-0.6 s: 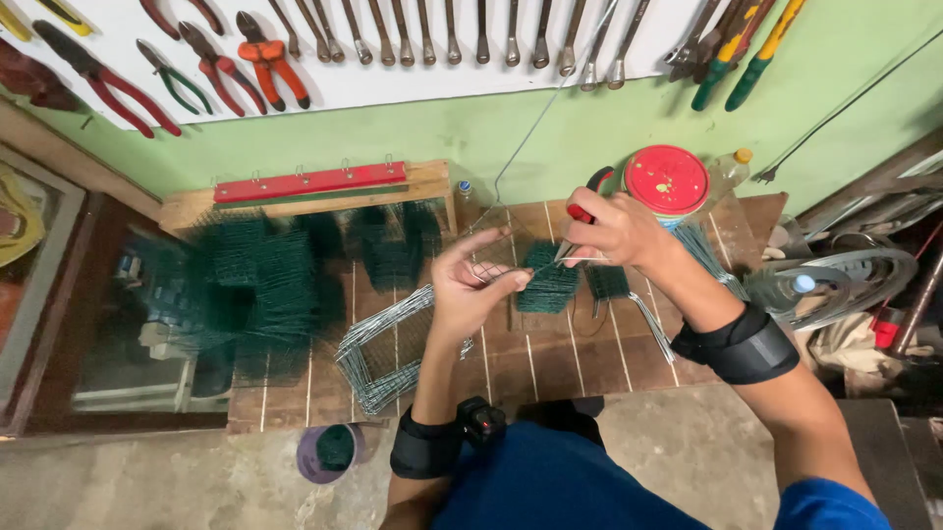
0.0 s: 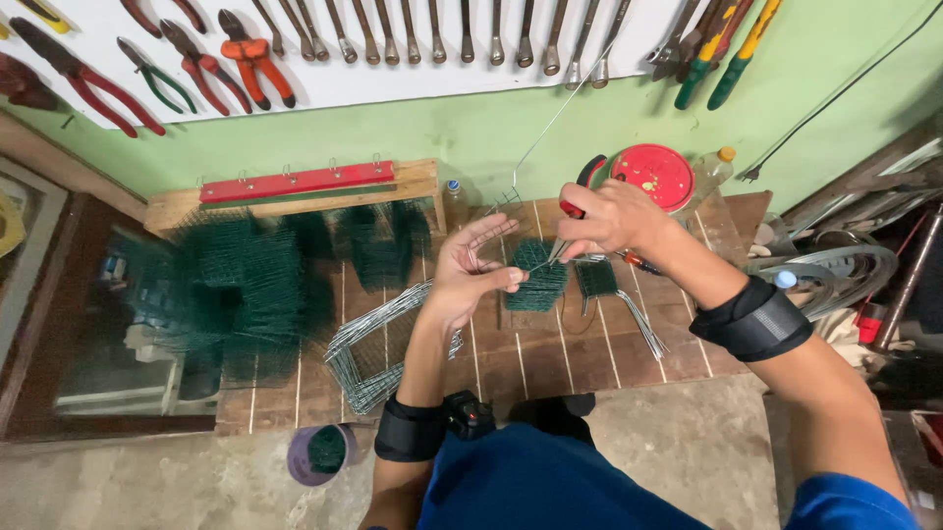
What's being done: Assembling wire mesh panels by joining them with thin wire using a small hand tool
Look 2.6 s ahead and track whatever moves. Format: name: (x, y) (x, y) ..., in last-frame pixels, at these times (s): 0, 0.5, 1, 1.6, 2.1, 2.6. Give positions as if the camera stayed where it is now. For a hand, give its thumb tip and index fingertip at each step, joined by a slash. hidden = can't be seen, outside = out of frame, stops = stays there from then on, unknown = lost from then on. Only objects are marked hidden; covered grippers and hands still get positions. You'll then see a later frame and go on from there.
small wire mesh panel with bent wire: (501, 236) (497, 226) (481, 222) (468, 212) (501, 213) (499, 239)
small red-handled pliers: (576, 208) (579, 209) (585, 216) (586, 230) (565, 226) (566, 217)
left hand: (512, 272)/(504, 216) (506, 250)/(499, 205) (486, 251)/(476, 211) (482, 237)/(459, 203) (519, 241)/(471, 180) (501, 225)/(493, 188)
right hand: (564, 263)/(574, 232) (546, 244)/(562, 227) (548, 263)/(559, 221) (560, 229)/(581, 231) (544, 219)/(539, 232) (544, 218)/(562, 234)

